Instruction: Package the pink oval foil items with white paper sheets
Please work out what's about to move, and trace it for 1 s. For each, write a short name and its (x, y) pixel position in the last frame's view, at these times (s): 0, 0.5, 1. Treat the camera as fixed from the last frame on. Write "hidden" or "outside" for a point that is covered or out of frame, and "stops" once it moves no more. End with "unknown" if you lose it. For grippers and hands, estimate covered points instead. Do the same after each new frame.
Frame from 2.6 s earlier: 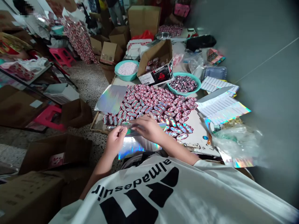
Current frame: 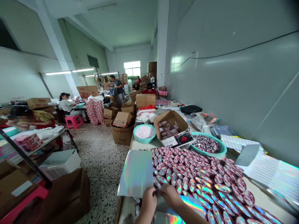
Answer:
white-backed holographic sticker sheet: (178, 210) (182, 208) (185, 206)

